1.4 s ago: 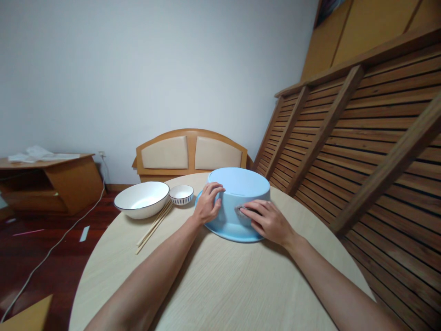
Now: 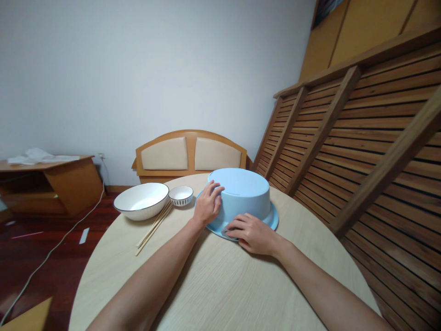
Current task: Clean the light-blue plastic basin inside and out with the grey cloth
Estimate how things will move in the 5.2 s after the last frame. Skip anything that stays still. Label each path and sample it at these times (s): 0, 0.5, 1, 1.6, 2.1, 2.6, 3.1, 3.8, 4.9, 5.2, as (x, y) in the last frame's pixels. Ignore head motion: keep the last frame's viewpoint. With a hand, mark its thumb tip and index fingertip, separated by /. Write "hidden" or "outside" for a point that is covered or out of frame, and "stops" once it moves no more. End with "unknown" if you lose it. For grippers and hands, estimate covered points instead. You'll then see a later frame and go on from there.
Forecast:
grey cloth: (233, 231) (232, 230) (236, 221) (241, 205) (248, 198) (236, 198) (252, 198) (229, 226) (232, 226) (234, 231)
right hand: (235, 238)/(225, 236) (235, 233)/(226, 232) (239, 225)/(227, 220) (244, 213)/(233, 200) (255, 206)/(245, 190) (241, 204)/(230, 192) (258, 204)/(246, 192) (230, 233)/(222, 229) (235, 230)/(225, 227) (236, 238)/(228, 235)

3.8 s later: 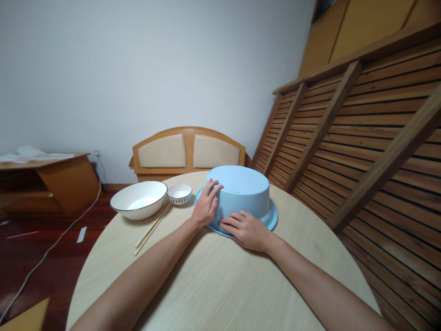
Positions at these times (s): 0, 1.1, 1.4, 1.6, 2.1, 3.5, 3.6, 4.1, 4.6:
grey cloth: (229, 224) (232, 224) (234, 229) (231, 226) (235, 226) (242, 198) (244, 200) (240, 210) (238, 220)
right hand: (230, 231)/(222, 227) (235, 228)/(225, 225) (236, 236)/(228, 233) (233, 235)/(225, 232) (241, 230)/(231, 226) (246, 208)/(233, 200) (246, 210)/(234, 202) (234, 219)/(225, 213) (241, 224)/(230, 219)

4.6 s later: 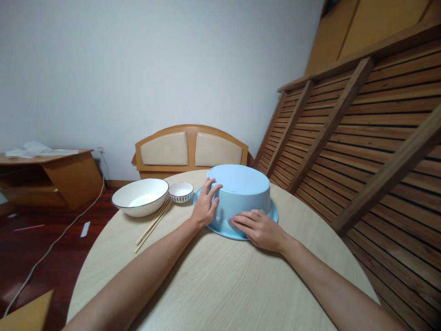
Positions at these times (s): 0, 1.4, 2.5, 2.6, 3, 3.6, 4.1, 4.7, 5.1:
grey cloth: (240, 221) (237, 228) (249, 198) (245, 201) (256, 194) (266, 192) (249, 205) (246, 215) (256, 197)
right hand: (243, 224)/(231, 219) (245, 235)/(233, 232) (255, 207)/(244, 194) (251, 210)/(237, 197) (262, 204)/(255, 186) (269, 201)/(266, 182) (249, 215)/(235, 205) (235, 229)/(223, 225) (262, 207)/(253, 192)

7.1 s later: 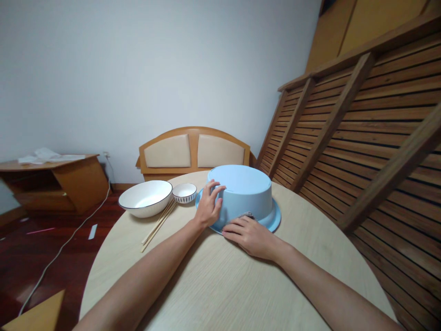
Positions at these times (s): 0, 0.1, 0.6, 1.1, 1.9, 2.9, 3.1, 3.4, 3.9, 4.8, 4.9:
grey cloth: (247, 219) (251, 219) (252, 219) (250, 206) (246, 213) (247, 212) (248, 202) (246, 205) (244, 197) (268, 193) (261, 193)
right hand: (231, 239)/(223, 237) (238, 240)/(230, 239) (241, 238)/(233, 240) (250, 217)/(237, 212) (235, 230)/(225, 227) (236, 228)/(225, 227) (245, 215)/(233, 209) (244, 217)/(231, 212) (246, 206)/(234, 197) (267, 198)/(264, 183) (262, 202)/(255, 188)

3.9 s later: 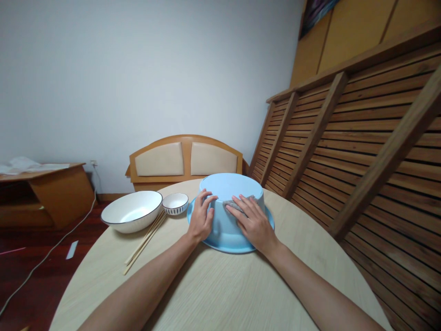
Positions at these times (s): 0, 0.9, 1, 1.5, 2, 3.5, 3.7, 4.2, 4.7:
grey cloth: (236, 207) (260, 201) (254, 202) (241, 211) (228, 230) (233, 225) (238, 211) (233, 217) (236, 219)
right hand: (238, 216)/(226, 207) (259, 206)/(256, 191) (254, 211)/(247, 197) (240, 220)/(229, 213) (222, 245)/(215, 242) (229, 238)/(222, 234) (236, 222)/(226, 214) (229, 229)/(220, 224) (233, 233)/(223, 228)

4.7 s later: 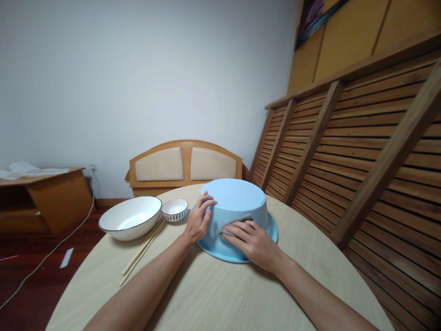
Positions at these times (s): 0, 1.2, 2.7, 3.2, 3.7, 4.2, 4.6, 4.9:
grey cloth: (236, 226) (237, 235) (239, 221) (241, 220) (252, 229) (246, 228) (244, 222) (257, 214)
right hand: (234, 240)/(223, 235) (235, 247)/(225, 243) (234, 236)/(225, 219) (241, 232)/(231, 217) (254, 223)/(251, 211) (244, 230)/(238, 210) (240, 229)/(240, 209) (258, 220)/(268, 200)

